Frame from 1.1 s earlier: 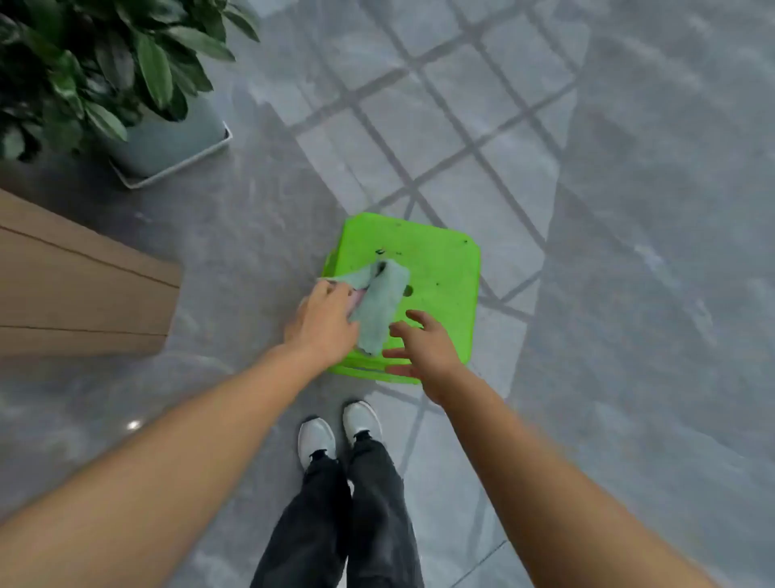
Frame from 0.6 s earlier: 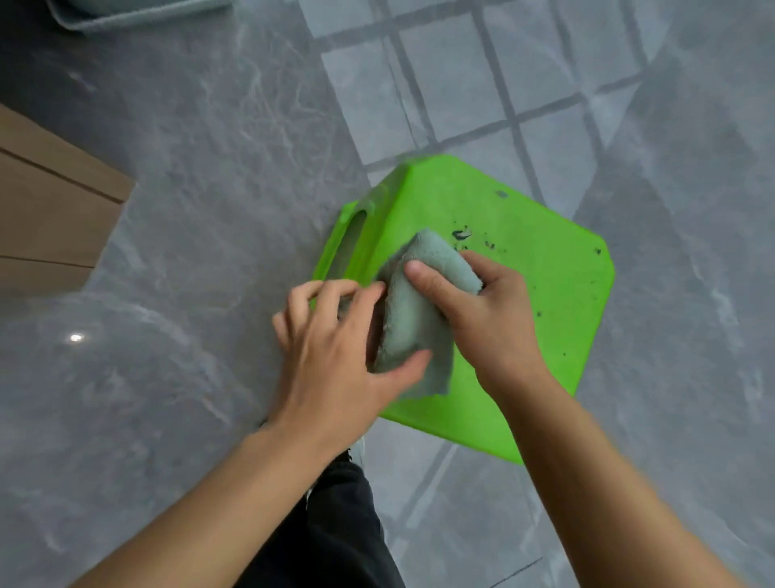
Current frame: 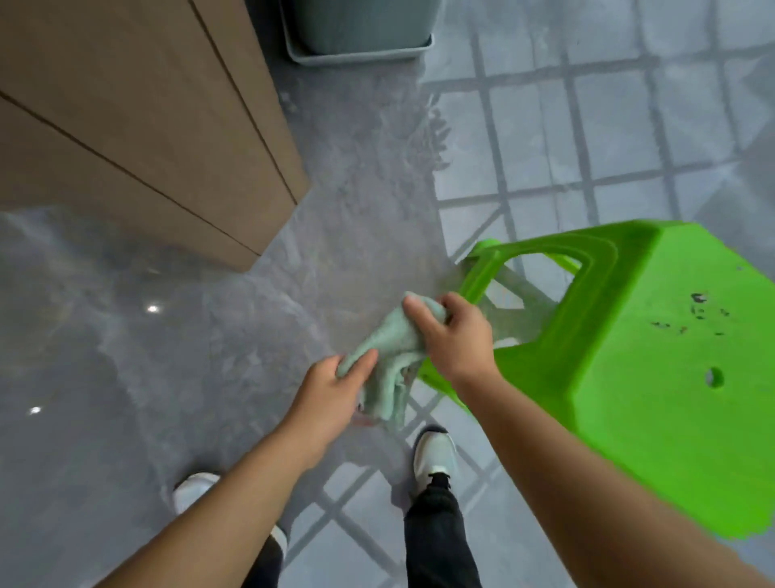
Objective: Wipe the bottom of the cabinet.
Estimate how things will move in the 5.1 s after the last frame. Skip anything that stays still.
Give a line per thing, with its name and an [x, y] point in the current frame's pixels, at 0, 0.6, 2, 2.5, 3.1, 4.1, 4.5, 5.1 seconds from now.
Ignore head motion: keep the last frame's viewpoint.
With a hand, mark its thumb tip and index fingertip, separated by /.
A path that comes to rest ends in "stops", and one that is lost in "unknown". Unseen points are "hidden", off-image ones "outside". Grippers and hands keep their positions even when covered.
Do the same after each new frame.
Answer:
light green cloth: [390, 355] [287, 291] [260, 276] [275, 250] [247, 286] [213, 306] [112, 233] [176, 273]
left hand: [378, 353]/[379, 375] [273, 303]/[275, 298] [252, 331]/[207, 277] [250, 330]/[203, 277] [249, 330]/[204, 276] [225, 346]/[181, 294] stops
right hand: [407, 296]/[428, 324] [309, 270]/[316, 264] [246, 301]/[269, 265] [260, 263]/[285, 237] [234, 312]/[256, 275] [215, 317]/[215, 286] [114, 238]/[111, 214] [183, 279]/[177, 251]

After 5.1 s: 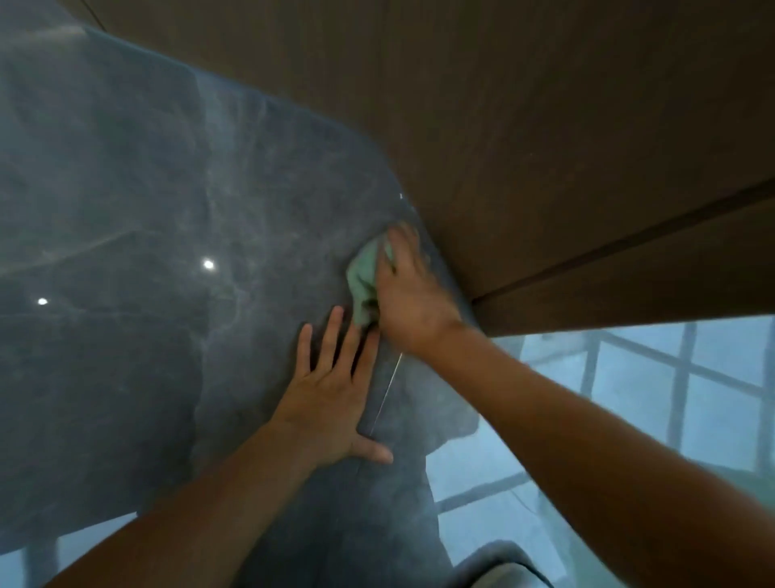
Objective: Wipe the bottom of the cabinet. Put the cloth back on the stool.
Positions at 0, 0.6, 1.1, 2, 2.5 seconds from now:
light green cloth: [369, 278] [445, 381] [489, 391] [604, 396] outside
left hand: [396, 458]/[369, 320] [392, 459]/[366, 321] [395, 459]/[366, 318] [647, 398]/[583, 361] outside
right hand: [378, 293]/[390, 246] [447, 421]/[462, 360] [511, 414]/[499, 356] [645, 400]/[635, 380] outside

